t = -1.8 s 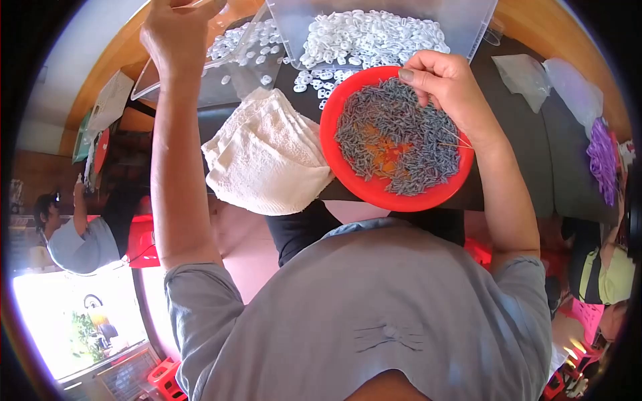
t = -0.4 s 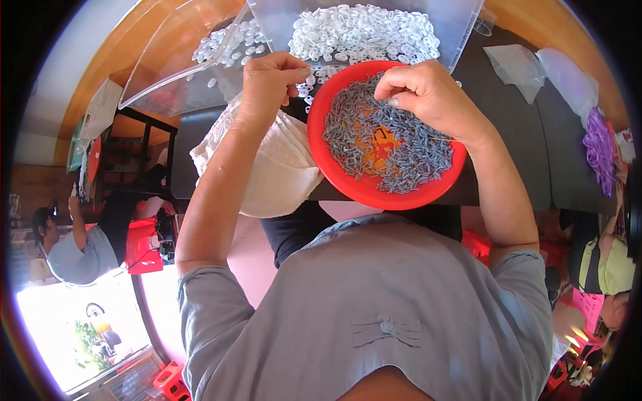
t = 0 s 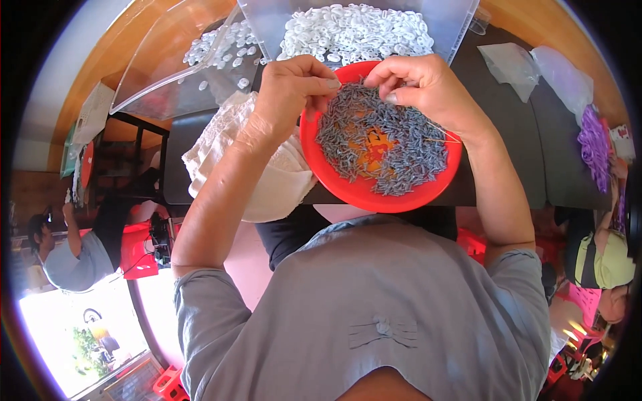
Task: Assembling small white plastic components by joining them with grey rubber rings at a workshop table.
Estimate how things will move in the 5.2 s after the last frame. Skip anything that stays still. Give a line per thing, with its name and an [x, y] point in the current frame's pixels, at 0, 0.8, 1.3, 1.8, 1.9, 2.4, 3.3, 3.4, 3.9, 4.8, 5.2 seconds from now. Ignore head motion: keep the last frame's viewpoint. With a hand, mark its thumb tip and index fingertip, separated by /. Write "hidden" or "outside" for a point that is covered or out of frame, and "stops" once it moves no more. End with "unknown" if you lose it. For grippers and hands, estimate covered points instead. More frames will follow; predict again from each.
white oval plastic piece: [322, 87] [378, 104] [374, 103] [363, 109] [357, 111] [355, 109] [351, 106] [349, 103] [366, 89] [377, 89] [392, 59]
left hand: [332, 80]/[332, 82] [383, 92]/[383, 97] [380, 90]/[381, 99] [377, 89]/[379, 97] [378, 91]/[379, 98] [378, 93]/[379, 97] [368, 89]/[372, 92] [365, 84]/[371, 89] [334, 23]/[385, 55] [335, 22]/[392, 51] [389, 65]/[394, 69]
right hand: [396, 95]/[372, 86] [398, 80]/[382, 61] [395, 84]/[378, 65] [394, 83]/[378, 66] [392, 84]/[377, 67] [389, 86]/[373, 71] [382, 86]/[383, 95] [383, 84]/[385, 88] [381, 82]/[378, 77] [390, 84]/[385, 79] [402, 56]/[404, 50]

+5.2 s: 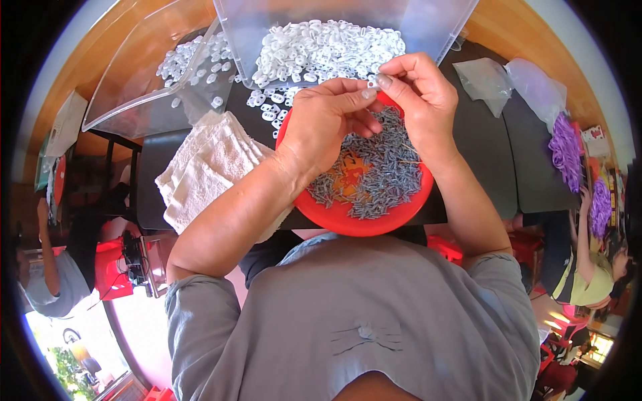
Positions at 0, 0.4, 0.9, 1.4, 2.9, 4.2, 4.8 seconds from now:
white oval plastic piece: [372, 82] [364, 78] [358, 79] [357, 79] [356, 84] [320, 67] [327, 69]
left hand: [369, 89]/[373, 92] [358, 82]/[364, 86] [353, 82]/[354, 83] [352, 82]/[355, 84] [358, 89]/[358, 94] [324, 67]/[322, 70] [329, 70]/[328, 74]
right hand: [382, 79]/[385, 73] [374, 84]/[376, 79] [373, 81]/[372, 81] [372, 81]/[374, 81] [379, 85]/[374, 81] [388, 73]/[378, 69] [381, 74]/[371, 69]

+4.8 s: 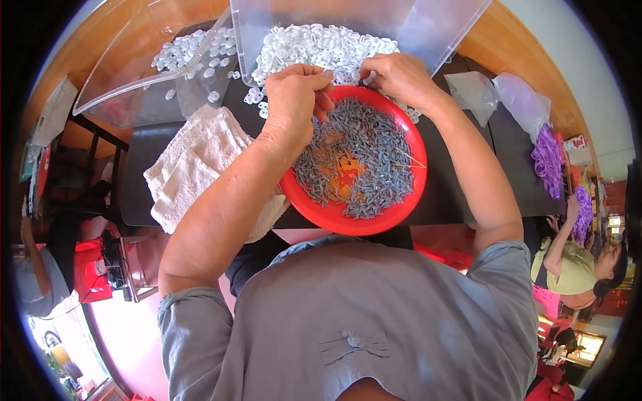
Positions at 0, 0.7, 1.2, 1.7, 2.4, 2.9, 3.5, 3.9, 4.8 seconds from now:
white oval plastic piece: [327, 72] hidden hidden hidden hidden hidden [356, 84] [366, 87] [365, 90]
white oval plastic piece: hidden hidden hidden [369, 70] [369, 75] [368, 80] [362, 85] [374, 85] [373, 84]
left hand: [329, 73]/[327, 77] [332, 74]/[328, 77] [333, 75]/[333, 80] [335, 77]/[335, 82] [334, 75]/[335, 79] [346, 81]/[348, 85] [352, 87]/[352, 93] [371, 92]/[364, 83] [373, 100]/[363, 89]
right hand: [376, 81]/[366, 76] [371, 77]/[367, 71] [378, 73]/[371, 69] [379, 73]/[371, 66] [363, 110]/[366, 104] [373, 76]/[366, 81] [370, 80]/[365, 86] [382, 80]/[376, 87] [383, 83]/[375, 93]

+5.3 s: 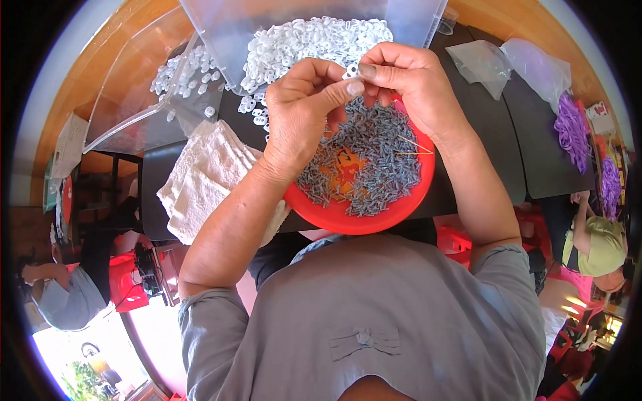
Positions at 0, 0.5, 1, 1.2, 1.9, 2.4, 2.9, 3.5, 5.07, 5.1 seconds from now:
white oval plastic piece: [347, 76] [350, 92] [351, 99] [348, 100] [154, 44] hidden hidden hidden hidden hidden
white oval plastic piece: [353, 69] [349, 83] [350, 92] [348, 93] [154, 40] hidden hidden hidden hidden hidden
left hand: [353, 83]/[346, 83] [369, 105]/[356, 75] [372, 113]/[358, 89] [370, 112]/[357, 89] [177, 36]/[160, 34] [246, 95]/[245, 90] [254, 112]/[257, 107] [339, 72]/[343, 73] [342, 79]/[350, 86] [342, 80]/[349, 87]
right hand: [363, 68]/[361, 78] [360, 74]/[357, 93] [359, 85]/[359, 101] [359, 85]/[361, 101] [361, 119]/[366, 109] [355, 113]/[357, 109] [359, 116]/[355, 113] [362, 71]/[362, 65] [358, 76]/[354, 74] [356, 77]/[352, 75]

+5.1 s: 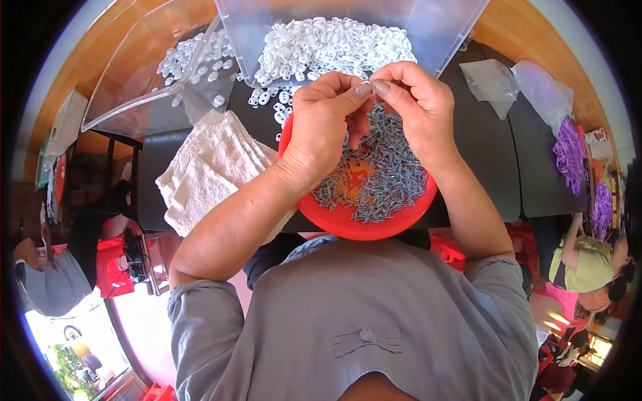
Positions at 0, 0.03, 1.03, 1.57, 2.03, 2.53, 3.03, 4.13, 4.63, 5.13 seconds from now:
white oval plastic piece: [366, 83] [365, 84] [366, 82] [363, 85] [379, 87] [358, 72] [389, 96] hidden hidden hidden
white oval plastic piece: hidden hidden hidden hidden hidden hidden hidden hidden [343, 83] [381, 72]
small grey rubber ring: hidden hidden [370, 84] [380, 85] [391, 86] [369, 70] [400, 99] hidden hidden hidden
left hand: [363, 85]/[369, 92] [363, 86]/[369, 93] [366, 85]/[365, 92] [363, 86]/[366, 91] [375, 89]/[372, 92] [361, 78]/[358, 84] [385, 103]/[378, 101] [327, 62]/[330, 61] [325, 59]/[332, 65] [354, 74]/[358, 77]
right hand: [379, 84]/[375, 82] [377, 85]/[373, 83] [377, 80]/[375, 86] [371, 85]/[370, 95] [311, 48]/[311, 41] [300, 42]/[302, 37] [321, 41]/[317, 38] [331, 103]/[324, 94] [348, 87]/[345, 89] [389, 66]/[383, 74]

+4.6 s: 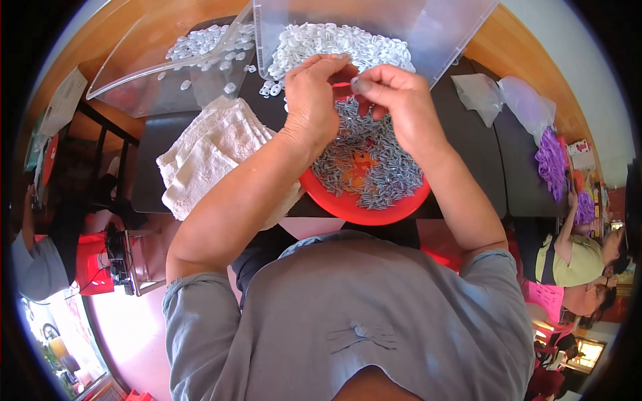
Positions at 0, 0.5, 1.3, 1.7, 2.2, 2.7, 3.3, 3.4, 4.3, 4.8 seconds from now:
white oval plastic piece: hidden hidden hidden [367, 70] [380, 79] [383, 81] [392, 83] [392, 88] [388, 99] [385, 98]
white oval plastic piece: [355, 81] [389, 75] hidden hidden [392, 81] [395, 80] [397, 80] [396, 83] [389, 95] [386, 96]
left hand: [341, 57]/[347, 64] [367, 73]/[368, 77] [349, 66]/[361, 69] [353, 67]/[364, 70] [371, 76]/[374, 81] [380, 82]/[378, 88] [397, 94]/[389, 82] [399, 98]/[391, 80] [398, 111]/[395, 89] [399, 109]/[391, 93]
right hand: [359, 84]/[356, 87] [397, 70]/[390, 76] [350, 106]/[347, 97] [351, 109]/[349, 100] [400, 80]/[391, 77] [405, 79]/[395, 74] [407, 78]/[399, 74] [406, 80]/[399, 78] [397, 89]/[391, 99] [396, 92]/[387, 101]

